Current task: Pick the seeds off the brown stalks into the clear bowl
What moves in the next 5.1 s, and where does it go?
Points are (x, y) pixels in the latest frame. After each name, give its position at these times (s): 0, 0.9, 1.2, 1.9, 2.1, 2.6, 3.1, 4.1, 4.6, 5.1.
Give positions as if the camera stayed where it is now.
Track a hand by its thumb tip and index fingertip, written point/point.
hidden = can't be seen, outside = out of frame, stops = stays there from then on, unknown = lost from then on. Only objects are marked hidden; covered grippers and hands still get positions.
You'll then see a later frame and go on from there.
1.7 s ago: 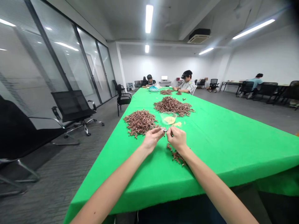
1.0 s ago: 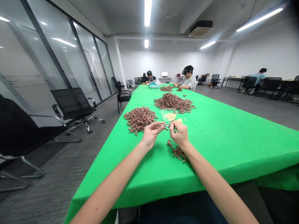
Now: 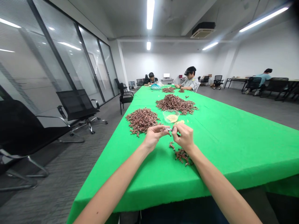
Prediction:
small metal tweezers: (174, 130) (173, 130) (173, 130) (176, 126) (176, 126) (178, 125) (181, 121) (178, 124) stops
brown stalk: (169, 131) (169, 131) (168, 131) (161, 138) (159, 139) hidden hidden hidden hidden hidden
brown stalk: (171, 146) (171, 146) (171, 146) (171, 146) (171, 146) (171, 146) (172, 145) (161, 142) stops
left hand: (168, 132)/(168, 128) (168, 131)/(167, 128) (168, 131)/(167, 128) (166, 136)/(164, 134) (163, 138)/(162, 136) (143, 110)/(140, 106) (173, 148)/(173, 140) (167, 146)/(165, 141) (166, 144)/(164, 142) (165, 142)/(164, 142)
right hand: (174, 129)/(172, 132) (173, 128)/(173, 133) (173, 128)/(174, 134) (177, 125)/(176, 129) (177, 124)/(176, 129) (180, 122)/(178, 128) (184, 120)/(182, 126) (181, 122)/(179, 129) stops

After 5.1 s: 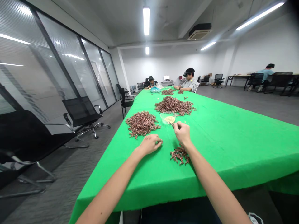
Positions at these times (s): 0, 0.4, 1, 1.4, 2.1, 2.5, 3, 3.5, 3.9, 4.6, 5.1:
small metal tweezers: (173, 125) (173, 125) (172, 126) (172, 126) (170, 129) stops
brown stalk: (159, 142) (159, 142) (160, 143) (160, 143) (158, 142) (158, 141) (158, 138) (154, 133) (153, 131) stops
left hand: (162, 143)/(162, 143) (162, 143)/(161, 143) (163, 146)/(161, 144) (163, 146)/(162, 144) (160, 146)/(161, 144) (159, 145)/(162, 137) (160, 141)/(164, 135) (159, 135)/(159, 130) (159, 132)/(157, 128) (158, 132)/(156, 127) (157, 131)/(155, 126)
right hand: (175, 124)/(174, 130) (175, 124)/(174, 130) (174, 125)/(174, 131) (173, 126)/(172, 131) (172, 127)/(173, 133) (172, 127)/(172, 133) stops

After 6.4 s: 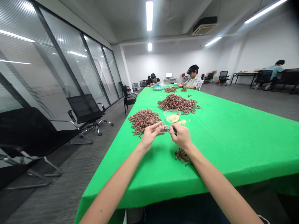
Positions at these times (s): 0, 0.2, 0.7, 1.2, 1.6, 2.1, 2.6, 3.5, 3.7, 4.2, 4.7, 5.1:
left hand: (162, 128)/(164, 122) (162, 128)/(165, 123) (163, 129)/(166, 124) (163, 129)/(166, 125) (166, 132)/(165, 125) (167, 133)/(161, 125) (166, 131)/(166, 130) (167, 132)/(165, 129) (165, 130)/(164, 127) (165, 130)/(164, 128) (166, 131)/(163, 127) (167, 132)/(164, 128)

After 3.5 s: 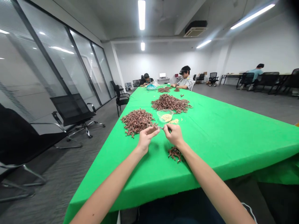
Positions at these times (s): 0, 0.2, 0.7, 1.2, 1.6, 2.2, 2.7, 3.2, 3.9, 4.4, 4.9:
brown stalk: (156, 128) (156, 127) (157, 128) (157, 128) (158, 129) (158, 129) (158, 129) (157, 130) (155, 135) (156, 138) (152, 142)
left hand: (160, 132)/(158, 129) (158, 130)/(157, 127) (158, 129)/(157, 128) (158, 131)/(156, 127) (159, 132)/(157, 128) (159, 132)/(157, 129) (159, 132)/(157, 125) (160, 132)/(158, 128) (161, 137)/(159, 134) (163, 139)/(161, 137) (159, 147)/(160, 143)

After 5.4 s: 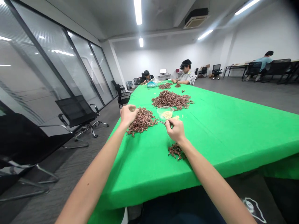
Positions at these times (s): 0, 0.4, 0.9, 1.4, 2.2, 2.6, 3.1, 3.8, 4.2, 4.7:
small metal tweezers: (165, 123) (172, 119) (173, 119) (173, 119) (173, 119) (172, 119) (173, 119) (166, 121) (163, 125) (165, 124)
small bunch of brown stalks: (177, 151) (177, 151) (178, 150) (175, 146) (174, 143) (174, 144) (172, 148) stops
brown stalk: hidden hidden hidden hidden hidden (164, 139) (164, 138) (163, 131) (160, 132) (161, 131)
left hand: (140, 110)/(137, 108) (169, 139)/(167, 134) (177, 158)/(177, 144) (174, 150)/(175, 140) (168, 140)/(169, 137) (171, 143)/(169, 135) (168, 139)/(169, 140) (162, 128)/(162, 133) (160, 127)/(161, 134) (165, 132)/(162, 132)
right hand: (167, 122)/(167, 128) (173, 118)/(171, 123) (176, 117)/(173, 124) (176, 118)/(174, 125) (176, 117)/(174, 124) (175, 117)/(174, 124) (176, 118)/(174, 124) (166, 121)/(168, 129) (162, 130)/(163, 132) (162, 129)/(164, 131)

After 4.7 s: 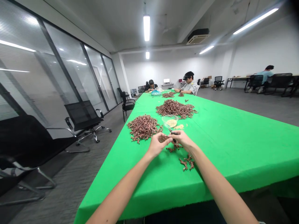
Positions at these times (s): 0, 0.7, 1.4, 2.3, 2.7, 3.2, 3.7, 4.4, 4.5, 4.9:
brown stalk: (167, 138) (169, 138) (166, 134) (166, 133) (166, 133) (164, 130) (162, 130) (166, 132) stops
left hand: (172, 140)/(168, 140) (171, 140)/(169, 139) (165, 133)/(166, 132) (164, 132)/(166, 131) (165, 132)/(166, 131) stops
right hand: (169, 136)/(170, 139) (170, 137)/(170, 139) (170, 132)/(171, 140) (172, 132)/(173, 138) stops

